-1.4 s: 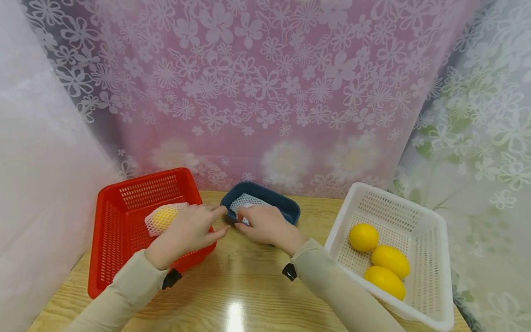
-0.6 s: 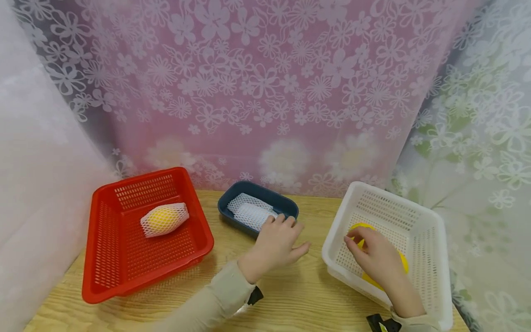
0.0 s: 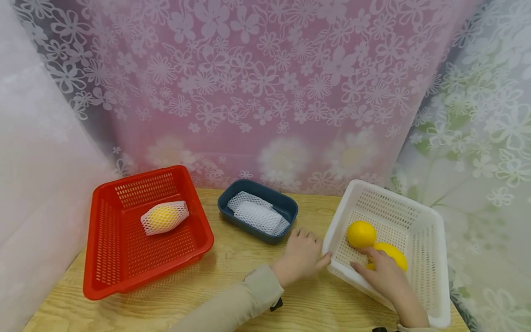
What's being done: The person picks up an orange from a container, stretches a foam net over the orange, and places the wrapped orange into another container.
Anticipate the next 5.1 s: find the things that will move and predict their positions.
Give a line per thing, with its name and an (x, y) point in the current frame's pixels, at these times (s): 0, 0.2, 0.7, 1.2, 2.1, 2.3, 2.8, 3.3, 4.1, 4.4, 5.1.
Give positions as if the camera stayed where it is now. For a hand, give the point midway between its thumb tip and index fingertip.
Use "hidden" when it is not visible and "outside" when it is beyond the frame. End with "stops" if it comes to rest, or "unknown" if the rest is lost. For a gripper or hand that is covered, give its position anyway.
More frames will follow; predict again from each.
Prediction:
yellow-orange fruit: (379, 276) (378, 275) (377, 273) (375, 268) (373, 259) (367, 258) (331, 260) (288, 268) (257, 267) stops
left hand: (328, 249) (328, 249) (326, 251) (326, 252) (336, 256) (342, 256) (330, 253) (297, 259) (268, 255) stops
right hand: (360, 257) (365, 260) (372, 266) (369, 261) (367, 252) (360, 249) (328, 253) (290, 261) (268, 259) (269, 260) (267, 265)

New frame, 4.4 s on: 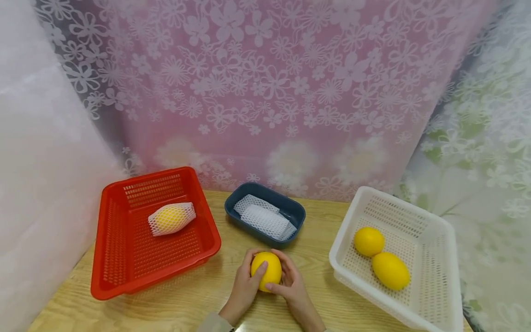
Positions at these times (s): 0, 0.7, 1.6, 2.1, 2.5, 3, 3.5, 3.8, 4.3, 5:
yellow-orange fruit: (266, 271) (267, 274) (272, 276) (273, 277) (268, 275) (269, 280) stops
left hand: (273, 256) (275, 257) (281, 264) (286, 275) (280, 271) (281, 278) stops
right hand: (276, 265) (274, 270) (279, 263) (285, 260) (285, 262) (290, 263) (293, 252) (293, 244) (289, 234) (284, 214)

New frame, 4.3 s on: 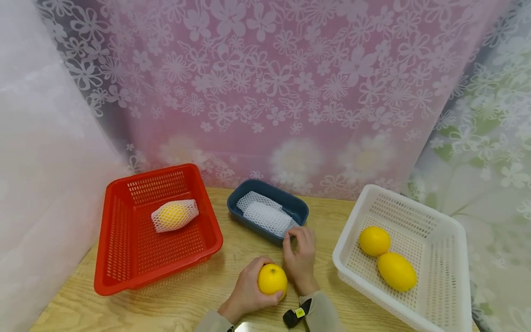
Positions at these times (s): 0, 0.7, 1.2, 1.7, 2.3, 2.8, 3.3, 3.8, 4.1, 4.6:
white foam net sleeve: (268, 218) (268, 218) (267, 216) (268, 215) (269, 211) (270, 208) (269, 212) (266, 219) (259, 239) (265, 285)
left hand: (284, 278) (284, 277) (284, 278) (284, 278) (284, 278) (285, 277) (286, 277) (284, 272) (276, 264) (275, 261)
right hand: (292, 233) (287, 212) (283, 222) (289, 216) (291, 213) (295, 210) (298, 215) (300, 222) (296, 234) (292, 250)

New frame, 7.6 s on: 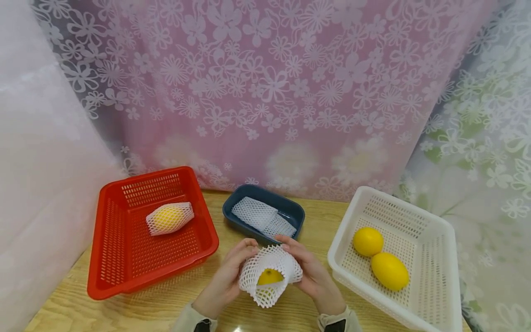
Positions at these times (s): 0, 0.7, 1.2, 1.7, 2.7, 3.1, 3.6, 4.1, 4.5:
yellow-orange fruit: (268, 282) (268, 282) (266, 283) (266, 283) (268, 282) (268, 281) (268, 281) (267, 280) (261, 272)
white foam net sleeve: (270, 274) (268, 278) (269, 284) (268, 285) (268, 286) (269, 285) (269, 285) (268, 284) (262, 275)
left hand: (262, 246) (257, 258) (260, 263) (261, 264) (257, 260) (270, 268) (277, 281) (275, 280) (271, 273)
right hand: (285, 241) (282, 252) (278, 258) stops

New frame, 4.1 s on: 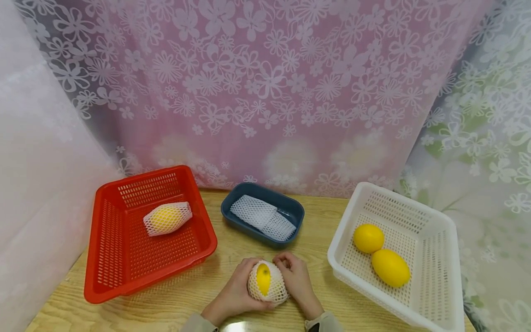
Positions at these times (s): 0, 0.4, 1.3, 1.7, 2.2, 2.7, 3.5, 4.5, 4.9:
yellow-orange fruit: (266, 281) (260, 274) (258, 270) (257, 270) (257, 269) (257, 271) (249, 266) (248, 266) (248, 271)
white foam net sleeve: (268, 283) (262, 275) (260, 271) (260, 271) (259, 270) (259, 272) (252, 267) (248, 268) (249, 274)
left hand: (275, 279) (270, 272) (268, 270) (268, 270) (267, 270) (269, 272) (258, 265) (251, 256) (249, 258)
right hand: (280, 259) (278, 258) (275, 260) (275, 260) (275, 261) (273, 261) (272, 260) (267, 269) (267, 268)

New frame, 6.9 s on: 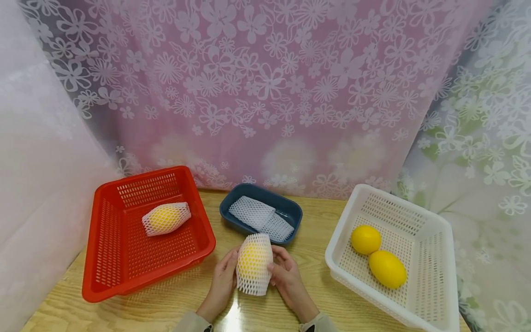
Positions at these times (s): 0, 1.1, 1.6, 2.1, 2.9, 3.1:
yellow-orange fruit: (253, 261) (232, 277) (192, 258) (143, 214) (142, 191) (144, 194)
white foam net sleeve: (254, 264) (230, 280) (191, 263) (146, 217) (146, 191) (148, 194)
left hand: (247, 248) (236, 265) (199, 243) (159, 212) (156, 191) (158, 194)
right hand: (274, 256) (241, 224) (215, 225) stops

